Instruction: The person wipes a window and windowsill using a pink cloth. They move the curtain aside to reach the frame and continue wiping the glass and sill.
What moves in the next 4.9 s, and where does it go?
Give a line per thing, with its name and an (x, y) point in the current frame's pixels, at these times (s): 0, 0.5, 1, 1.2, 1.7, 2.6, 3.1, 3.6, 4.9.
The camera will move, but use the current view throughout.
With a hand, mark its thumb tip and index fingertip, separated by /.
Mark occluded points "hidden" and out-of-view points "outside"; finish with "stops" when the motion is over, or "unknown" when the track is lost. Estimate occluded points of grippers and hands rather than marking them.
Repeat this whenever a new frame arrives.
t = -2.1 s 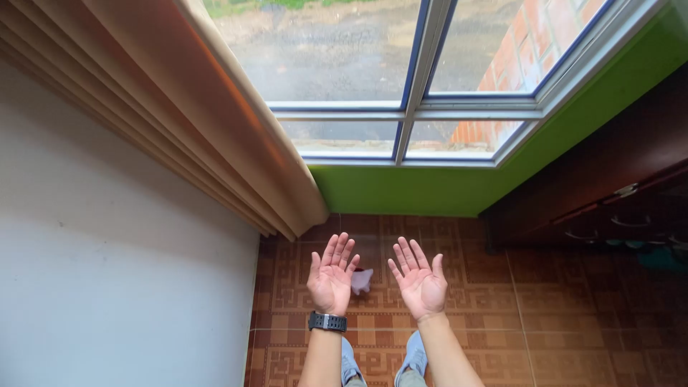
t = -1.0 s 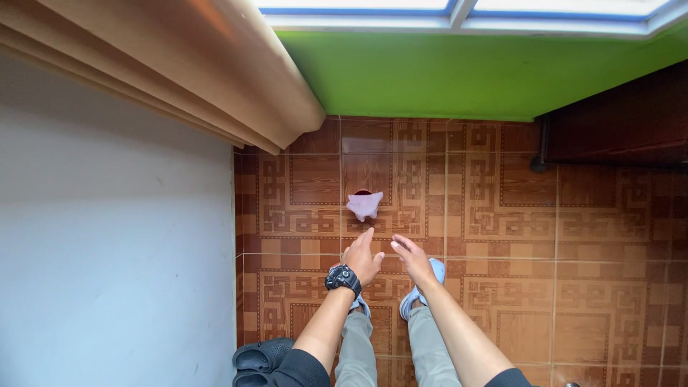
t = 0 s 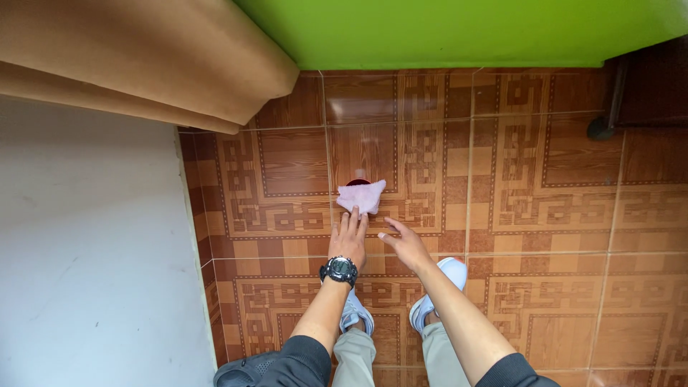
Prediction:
pink cloth: (361, 197) (367, 217) (363, 220) (361, 219) (357, 214) hidden hidden hidden hidden
left hand: (356, 243)/(365, 215) (360, 230)/(353, 208) (361, 228)/(349, 209) (360, 228)/(347, 209) (365, 235)/(350, 216) (394, 216)/(381, 214) unknown
right hand: (381, 236)/(384, 218) (376, 220)/(378, 203) (376, 219)/(379, 199) (374, 220)/(380, 200) (367, 229)/(374, 207) (491, 194)/(482, 158) unknown

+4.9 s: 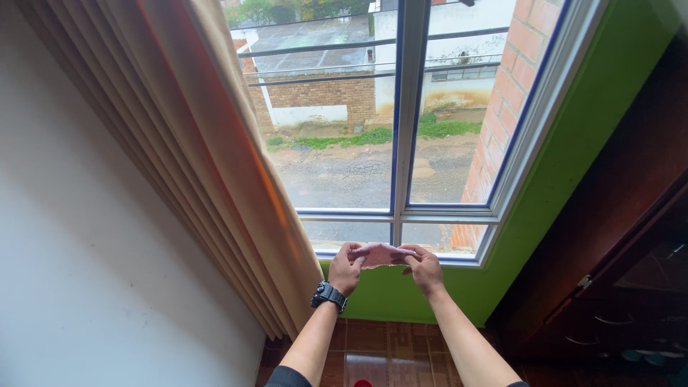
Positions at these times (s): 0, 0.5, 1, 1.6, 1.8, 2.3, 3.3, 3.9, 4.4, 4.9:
pink cloth: (381, 255) (413, 255) (412, 245) (372, 200) (355, 174) (354, 150) (363, 115) (349, 161) (357, 108) (315, 147)
left hand: (365, 259)/(364, 248) (399, 267)/(397, 244) (406, 260)/(397, 235) (363, 217)/(358, 191) (347, 193)/(344, 165) (351, 181)/(345, 144) (365, 131)/(362, 109) (353, 178)/(352, 161) (357, 131)/(358, 105) (318, 163)/(317, 147)
right hand: (403, 254)/(397, 248) (434, 252)/(426, 247) (431, 252)/(423, 238) (393, 211)/(386, 191) (374, 190)/(370, 168) (361, 173)/(365, 149) (364, 138)/(366, 113) (348, 182)/(347, 160) (355, 128)/(363, 104) (317, 165)/(314, 144)

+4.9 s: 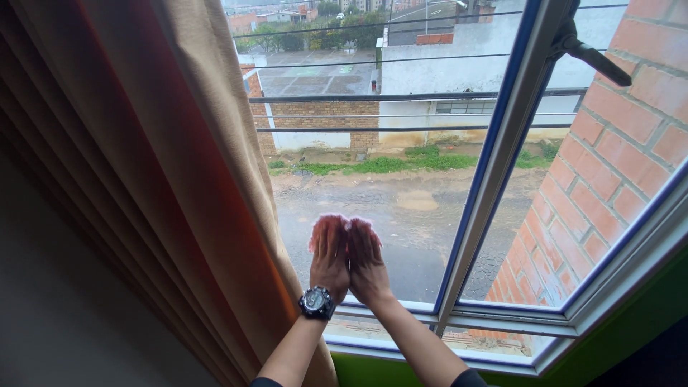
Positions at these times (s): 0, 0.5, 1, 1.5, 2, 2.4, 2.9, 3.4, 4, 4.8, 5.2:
pink cloth: (345, 233) (418, 215) (386, 167) (428, 175) (355, 136) (398, 177) (397, 84) (376, 164) (369, 78) (351, 142) (284, 128)
left hand: (346, 252)/(347, 232) (415, 249)/(429, 220) (386, 191)/(384, 163) (425, 213)/(439, 182) (363, 162)/(356, 132) (402, 205)/(405, 181) (408, 113)/(406, 76) (385, 188)/(382, 161) (383, 106)/(367, 67) (363, 169)/(350, 136) (297, 146)/(283, 117)
right hand: (346, 257)/(344, 232) (416, 238)/(428, 212) (385, 192)/(385, 161) (423, 199)/(427, 170) (359, 164)/(356, 128) (396, 209)/(404, 178) (389, 127)/(395, 99) (378, 191)/(378, 162) (365, 106)/(372, 66) (353, 169)/(354, 137) (289, 152)/(278, 123)

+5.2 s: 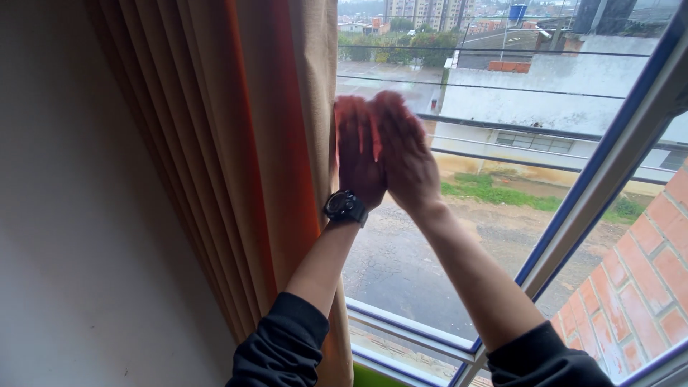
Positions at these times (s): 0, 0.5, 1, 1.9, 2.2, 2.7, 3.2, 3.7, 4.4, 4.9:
pink cloth: (376, 124) (370, 238) (427, 239) (408, 270) (484, 245) (453, 268) (529, 211) (490, 270) (471, 289) (483, 285)
left hand: (384, 143)/(377, 112) (385, 257)/(366, 228) (435, 260)/(429, 232) (421, 289)/(409, 265) (481, 275)/(492, 248) (454, 293)/(458, 269) (519, 243)/(544, 211) (483, 301)/(501, 277) (470, 289)/(467, 283) (471, 259)/(470, 271)
right hand: (377, 147)/(374, 117) (378, 258)/(371, 233) (427, 262)/(432, 236) (417, 294)/(415, 270) (465, 274)/(497, 248) (443, 298)/(455, 266) (500, 245)/(546, 219) (469, 309)/(502, 279) (486, 299)/(485, 291) (517, 273)/(500, 276)

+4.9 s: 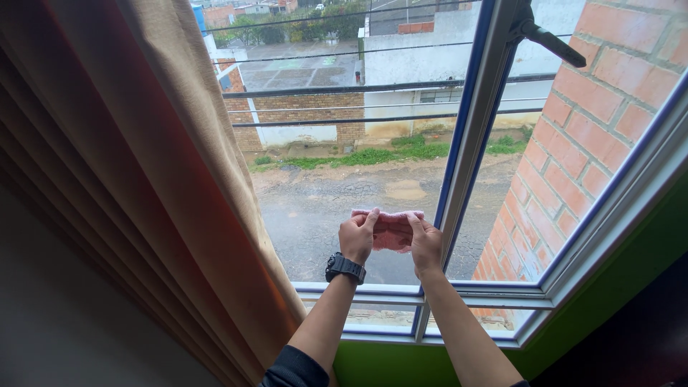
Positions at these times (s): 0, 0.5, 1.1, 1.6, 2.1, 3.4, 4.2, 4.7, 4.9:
pink cloth: (389, 229) (387, 267) (408, 222) (406, 289) (413, 256) (366, 306) (371, 309) (370, 261) (368, 276)
left hand: (377, 210)/(379, 221) (381, 257)/(380, 263) (401, 226)/(404, 211) (406, 289)/(409, 283) (416, 263)/(423, 247) (361, 324)/(372, 302) (356, 319)/(371, 299) (357, 264)/(372, 252) (353, 278)/(369, 272)
right hand: (410, 211)/(400, 218) (399, 259)/(395, 263) (422, 228)/(423, 213) (414, 293)/(417, 283) (422, 268)/(430, 245) (374, 331)/(371, 304) (387, 324)/(379, 300) (390, 267)/(378, 248) (389, 288)/(373, 271)

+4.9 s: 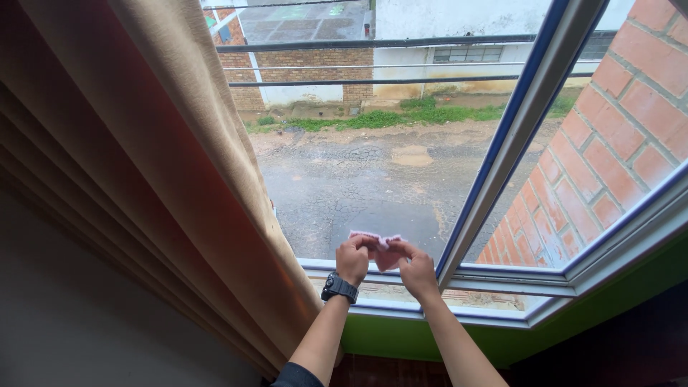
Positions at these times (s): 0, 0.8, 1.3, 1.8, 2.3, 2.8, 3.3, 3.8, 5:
pink cloth: (380, 247) (350, 222) (333, 225) (293, 225) (289, 253) (314, 227) (315, 232) (291, 234) (312, 275)
tan pleated curtain: (172, 177) (172, 177) (136, 171) (125, 187) (123, 194) (119, 196) (142, 195) (133, 193) (127, 183)
left hand: (363, 249)/(380, 243) (342, 228)/(352, 210) (308, 226)/(309, 205) (236, 216)/(230, 198) (220, 216)/(217, 198) (228, 216)/(221, 198) (238, 215)/(231, 199) (237, 214)/(240, 205) (235, 219)/(243, 214)
right hand: (401, 260)/(385, 243) (363, 236)/(351, 206) (345, 244)/(333, 212) (311, 245)/(298, 213) (310, 263)/(294, 240) (327, 240)/(320, 210) (319, 226)/(320, 221) (305, 234)/(294, 220) (332, 283)/(314, 271)

